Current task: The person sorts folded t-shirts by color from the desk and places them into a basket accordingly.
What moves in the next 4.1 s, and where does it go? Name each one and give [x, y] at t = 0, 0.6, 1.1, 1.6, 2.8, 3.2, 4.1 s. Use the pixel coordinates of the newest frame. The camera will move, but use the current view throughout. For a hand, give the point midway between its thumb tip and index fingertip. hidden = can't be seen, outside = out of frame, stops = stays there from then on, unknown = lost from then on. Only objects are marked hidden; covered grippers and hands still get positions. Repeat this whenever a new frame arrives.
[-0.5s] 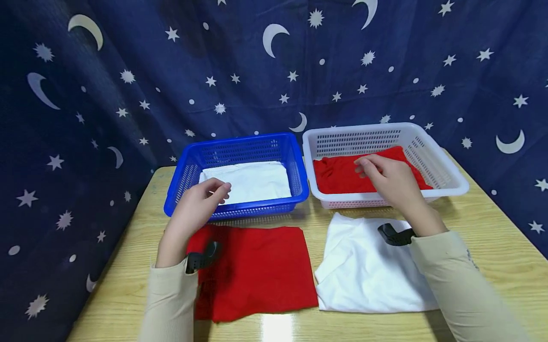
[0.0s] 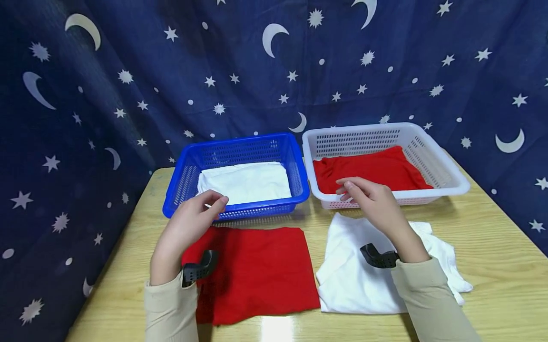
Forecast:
folded red t-shirt: [255, 273] [255, 273] [255, 273] [255, 273] [270, 259] [280, 257] [313, 184]
left hand: [228, 201] [227, 227] [221, 223] [210, 220] [251, 227] [257, 223] [260, 153]
right hand: [343, 185] [322, 206] [309, 233] [295, 243] [299, 239] [310, 227] [369, 161]

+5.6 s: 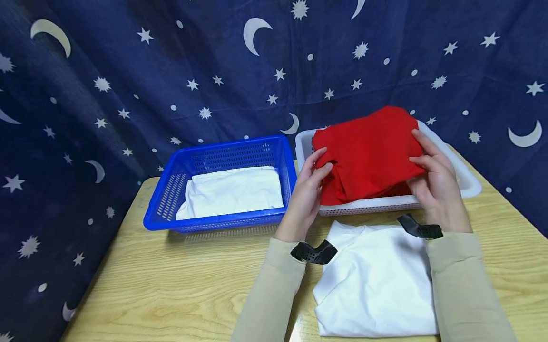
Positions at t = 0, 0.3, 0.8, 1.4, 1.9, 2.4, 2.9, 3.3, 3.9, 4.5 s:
folded red t-shirt: [368, 155] [368, 161] [367, 170] [369, 172] stops
folded white t-shirt with black tag: [384, 279] [384, 279] [384, 279] [384, 279] [384, 279] [384, 279] [384, 279] [384, 279] [366, 274] [342, 271]
left hand: [331, 155] [339, 158] [354, 169] [363, 181] [347, 201] [319, 244] [324, 271] [323, 293] [302, 263] [294, 250]
right hand: [416, 142] [410, 146] [407, 152] [420, 148] [423, 155] [424, 208] [421, 233] [443, 235] [420, 240] [385, 249]

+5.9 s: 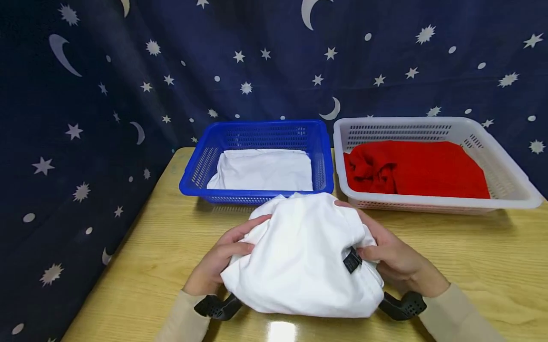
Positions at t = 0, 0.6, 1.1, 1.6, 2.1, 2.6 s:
folded white t-shirt with black tag: [302, 256] [284, 199] [254, 154] [258, 142] [260, 157] [256, 161]
left hand: [264, 233] [235, 176] [199, 136] [209, 132] [224, 152] [220, 155]
right hand: [349, 227] [343, 171] [322, 145] [316, 130] [299, 142] [290, 148]

